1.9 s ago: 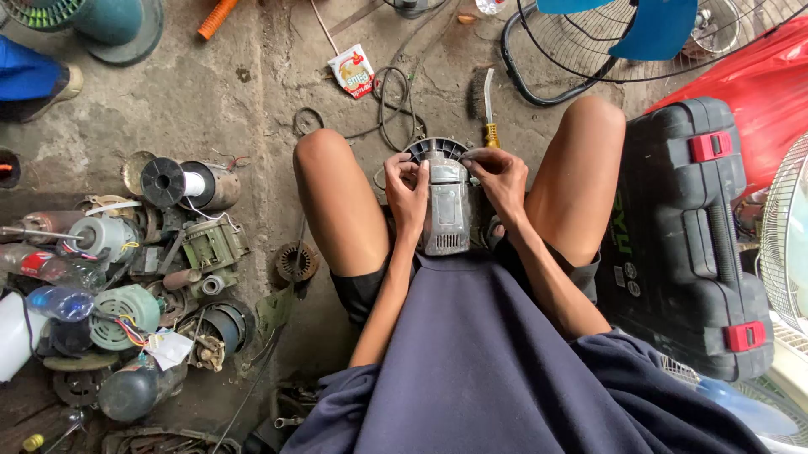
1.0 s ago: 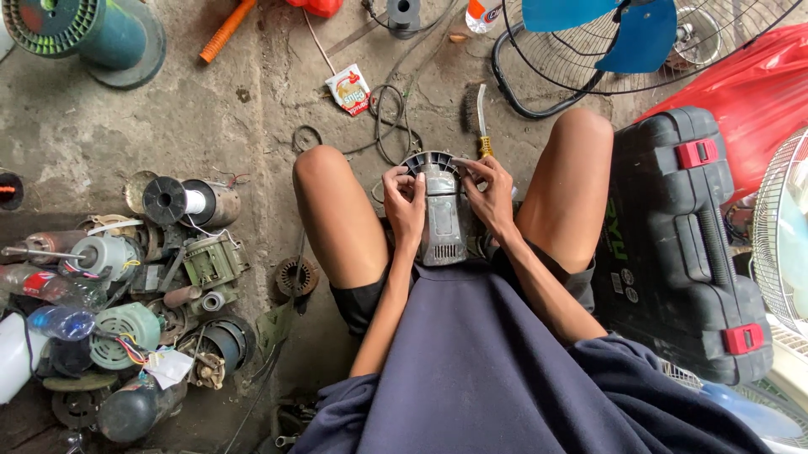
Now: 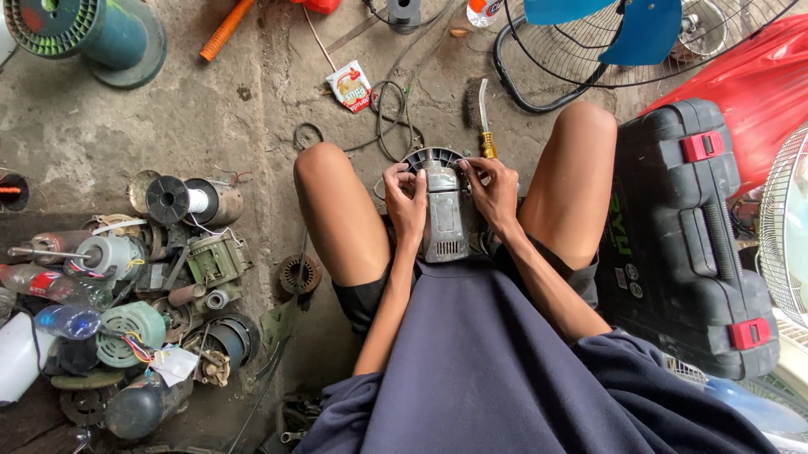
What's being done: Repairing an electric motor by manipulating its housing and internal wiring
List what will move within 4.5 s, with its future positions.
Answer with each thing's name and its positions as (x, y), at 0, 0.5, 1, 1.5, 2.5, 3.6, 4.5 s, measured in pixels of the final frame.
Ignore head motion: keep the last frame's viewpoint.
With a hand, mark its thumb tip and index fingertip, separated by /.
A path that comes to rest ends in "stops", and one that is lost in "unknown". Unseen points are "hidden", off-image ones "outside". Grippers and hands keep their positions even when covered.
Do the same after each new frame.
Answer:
right hand: (462, 164)/(461, 164) (456, 167)/(459, 166) (454, 171)/(450, 167) (451, 174)/(447, 167) (449, 172)/(452, 171) (449, 172)/(443, 165) (460, 170)/(459, 168)

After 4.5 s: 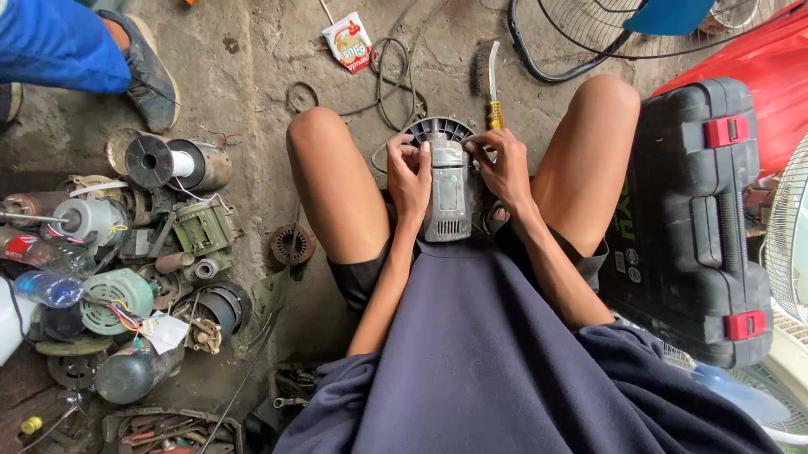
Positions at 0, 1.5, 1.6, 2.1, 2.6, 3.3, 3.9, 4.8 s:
small gray piece of sandpaper: (468, 145) (453, 149) (452, 147) (446, 147) (444, 146) (453, 138) (473, 122) (459, 134)
left hand: (427, 146)/(413, 139) (452, 151)/(445, 156) (448, 150)/(445, 156) (448, 152)/(442, 150) (440, 155)/(435, 145) (430, 134)/(417, 143) (476, 170)/(424, 138) (473, 166)/(423, 138)
right hand: (467, 144)/(466, 141) (463, 146)/(466, 147) (455, 155)/(456, 156) (447, 159)/(456, 146) (449, 153)/(458, 148) (448, 142)/(456, 144) (463, 127)/(471, 125) (455, 140)/(465, 142)

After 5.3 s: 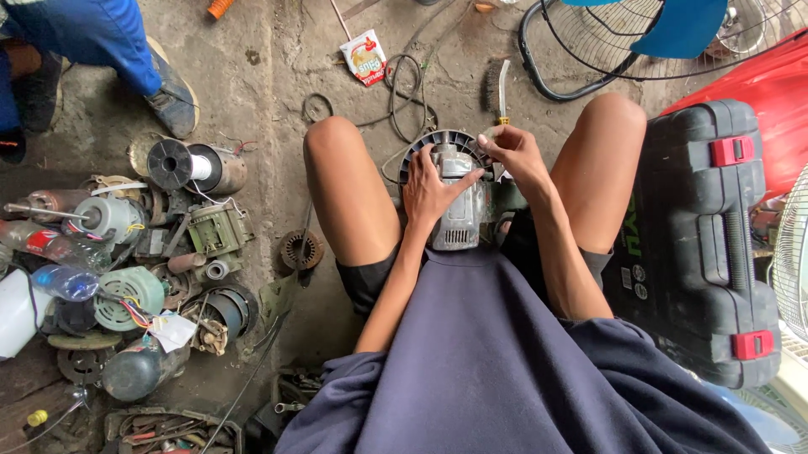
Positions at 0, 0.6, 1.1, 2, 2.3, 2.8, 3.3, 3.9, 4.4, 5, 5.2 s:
small gray piece of sandpaper: (490, 132) (496, 139) (484, 144) (462, 154) (463, 156) (466, 159) (461, 153) hidden hidden (468, 155) (464, 151)
left hand: (479, 174)/(433, 147) (480, 174)/(433, 147) (477, 178)/(427, 150) (478, 187)/(426, 152) stops
right hand: (478, 140)/(485, 140) (484, 152)/(490, 147) (500, 142)/(509, 144) (452, 160)/(469, 159) (454, 157)/(470, 159) (456, 168)/(471, 166) (452, 162)/(465, 164) (456, 164)/(471, 168) (453, 158)/(470, 161) (459, 164)/(469, 166) (457, 162)/(463, 163)

